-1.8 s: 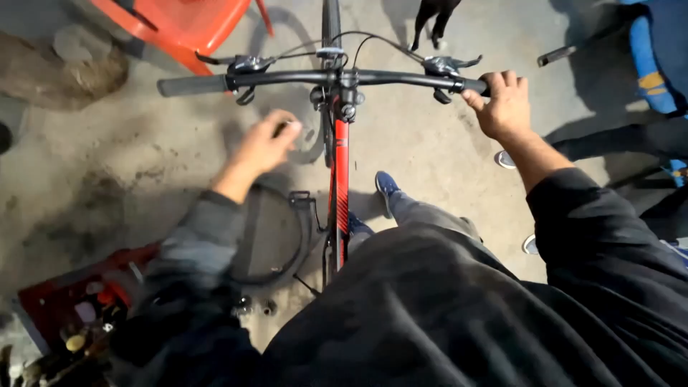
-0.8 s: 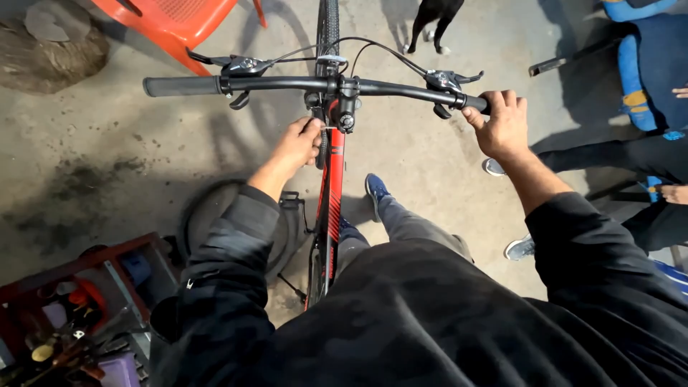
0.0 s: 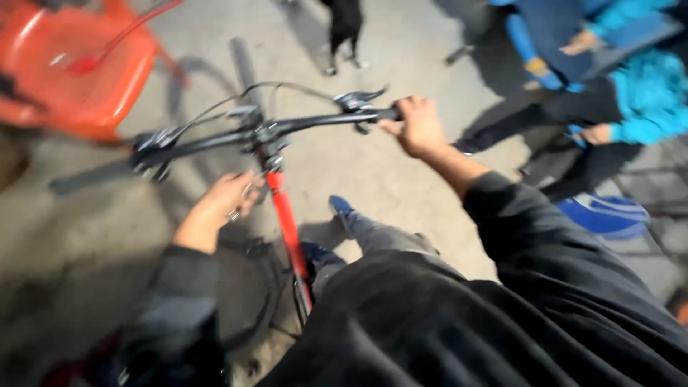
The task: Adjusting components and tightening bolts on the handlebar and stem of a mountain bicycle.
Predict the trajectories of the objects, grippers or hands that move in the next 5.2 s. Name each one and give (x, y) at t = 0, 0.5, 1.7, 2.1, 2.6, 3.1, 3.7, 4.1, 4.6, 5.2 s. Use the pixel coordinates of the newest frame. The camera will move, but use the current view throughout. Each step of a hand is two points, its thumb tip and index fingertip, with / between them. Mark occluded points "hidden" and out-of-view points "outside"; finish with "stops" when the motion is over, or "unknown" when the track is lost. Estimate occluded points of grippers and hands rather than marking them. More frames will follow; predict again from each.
red and black mountain bike: (275, 181) (273, 181) (271, 184) (264, 185) (250, 191) (268, 217) (282, 212) (279, 220) (288, 224) (271, 211)
small metal hex key tool: (241, 202) (237, 190) (231, 180) (228, 179) (218, 177) (209, 210) (196, 214) (205, 222) (218, 242) (199, 224)
left hand: (250, 170)/(259, 182) (243, 167)/(250, 181) (234, 191)/(224, 190) (252, 184)/(242, 197) (233, 185)/(215, 170) (208, 225)/(204, 228) (215, 221)/(190, 220) (216, 235)/(198, 225) (216, 242)/(214, 256) (214, 229)/(206, 235)
right hand: (380, 128)/(396, 112) (373, 117)/(390, 100) (372, 113)/(387, 96) (367, 115)/(382, 98) (368, 130)/(383, 112) (362, 147)/(375, 131) (358, 147)/(375, 132) (352, 152)/(367, 132) (353, 154)/(368, 134) (347, 148)/(363, 131)

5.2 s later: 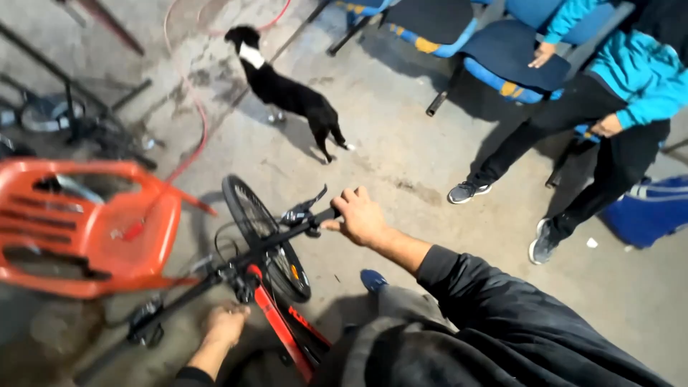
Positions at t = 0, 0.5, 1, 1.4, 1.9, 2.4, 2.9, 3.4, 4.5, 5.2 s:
red and black mountain bike: (260, 296) (259, 281) (266, 279) (262, 262) (266, 277) (294, 309) (298, 312) (294, 326) (294, 333) (297, 317)
small metal hex key tool: (233, 309) (256, 278) (259, 278) (232, 274) (312, 279) (313, 290) (316, 292) (311, 306) (313, 312) (317, 289)
left hand: (245, 311)/(241, 316) (270, 277)/(264, 281) (267, 267)/(260, 272) (242, 266)/(243, 267) (309, 293)/(302, 286) (236, 286)/(232, 284) (242, 286)/(237, 289) (238, 301)/(233, 305) (235, 301)/(229, 309) (238, 276)/(230, 295)
right hand: (324, 226)/(337, 208) (344, 217)/(356, 196) (350, 211)/(363, 188) (352, 203)/(364, 183) (310, 279)/(315, 284) (311, 305)/(308, 297) (314, 307)/(308, 302) (310, 314)/(312, 300) (309, 329)/(323, 319) (301, 298)/(321, 298)

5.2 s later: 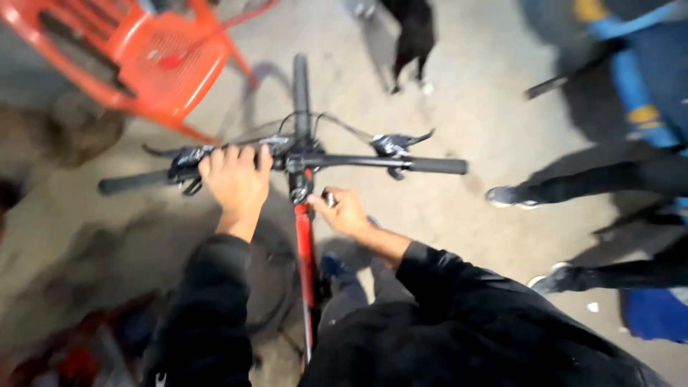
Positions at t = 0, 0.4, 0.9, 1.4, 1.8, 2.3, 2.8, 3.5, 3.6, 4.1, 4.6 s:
red and black mountain bike: (302, 213) (291, 200) (306, 203) (312, 202) (311, 195) (309, 188) (308, 180) (298, 179) stops
small metal hex key tool: (329, 199) (328, 187) (317, 192) (319, 179) (312, 179) (327, 179) (329, 180) (331, 170) (332, 170) (340, 173) (332, 165)
left hand: (266, 145)/(250, 160) (272, 133)/(256, 147) (264, 131)/(252, 146) (269, 128)/(259, 140) (265, 123)/(256, 136) (268, 119)/(259, 132) (268, 110)/(260, 124) (260, 112)/(254, 124) (261, 112)/(255, 125) (271, 114)/(266, 126) (278, 115)/(273, 127)
right hand: (311, 200)/(328, 209) (314, 201)/(337, 205) (314, 203)/(330, 187) (314, 189)/(336, 186) (308, 188)/(332, 196) (310, 184)/(329, 174) (315, 189)/(335, 189) (318, 166)/(320, 172) (318, 165)/(324, 177) (324, 157)/(341, 188) (328, 158)/(349, 185)

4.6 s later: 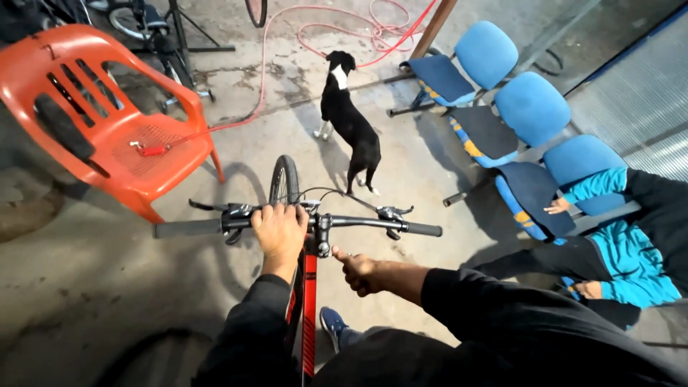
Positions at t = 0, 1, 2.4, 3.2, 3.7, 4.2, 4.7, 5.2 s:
red and black mountain bike: (310, 263) (301, 262) (301, 265) (302, 267) (286, 259) (295, 270) (293, 270) (298, 256)
small metal hex key tool: (337, 253) hidden (277, 260) (285, 264) (267, 259) (277, 269) hidden hidden
left hand: (299, 207)/(292, 217) (304, 313)/(296, 289) (289, 257)/(282, 258) (298, 261)/(297, 269) (280, 254)/(274, 256) (285, 267)/(285, 266) (281, 268)/(286, 266) (290, 242)/(289, 260)
right hand: (333, 246)/(352, 269) (367, 262)/(367, 257) (384, 230)/(393, 215) (381, 228)/(395, 219) (370, 219)/(376, 207) (368, 213)/(374, 197) (366, 213)/(372, 197) (373, 210)/(381, 196)

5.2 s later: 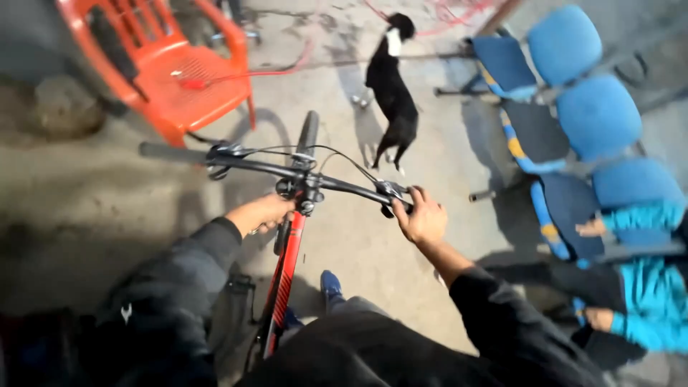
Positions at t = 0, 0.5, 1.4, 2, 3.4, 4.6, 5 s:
red and black mountain bike: (299, 220) (311, 216) (295, 233) (289, 250) (288, 210) stops
small metal hex key tool: hidden hidden (270, 234) hidden (265, 222) (270, 227) (261, 222)
left hand: (296, 202)/(288, 220) (303, 198)/(295, 204) (277, 227)/(276, 228) (278, 237)/(283, 238) (280, 198)/(282, 200) (279, 200)/(282, 200) (283, 192)/(279, 199)
right hand: (394, 202)/(407, 190) (414, 207)/(432, 193) (389, 211)/(401, 196) (380, 215)/(390, 201) (388, 195)/(404, 181) (388, 205)/(407, 191) (387, 199)/(403, 186)

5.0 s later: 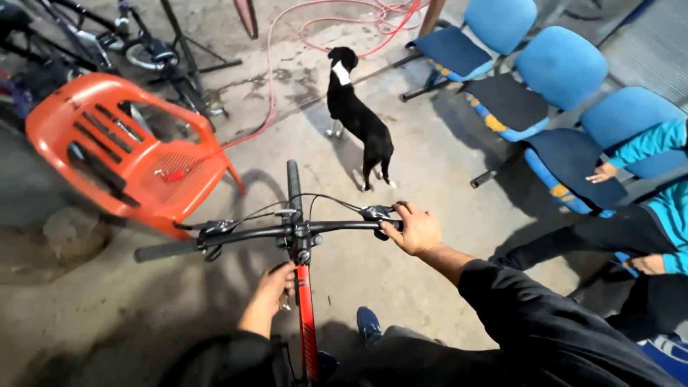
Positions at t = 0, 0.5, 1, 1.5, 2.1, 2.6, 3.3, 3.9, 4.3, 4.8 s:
red and black mountain bike: (303, 274) (304, 275) (303, 270) (305, 271) (303, 277) (300, 276) (300, 276) (304, 289) (302, 288) (298, 293)
small metal hex key tool: (286, 299) (261, 283) (275, 293) (275, 294) (276, 276) (280, 274) (282, 269) (284, 309) (267, 314) (254, 299)
left hand: (294, 262)/(293, 271) (295, 263)/(290, 267) (289, 260)/(292, 262) (294, 254)/(298, 262) (290, 264)/(291, 290) (294, 266)/(290, 270) (296, 261)/(296, 262) (297, 279)/(294, 275) (294, 276)/(293, 286) (285, 280)/(281, 288)
right hand: (384, 226)/(394, 207) (384, 226)/(393, 209) (384, 222)/(396, 203) (384, 221)/(396, 204) (380, 226)/(391, 208) (386, 226)/(392, 207) (395, 241)/(404, 225) (392, 245)/(403, 227) (390, 246)/(401, 227) (383, 249)/(394, 227)

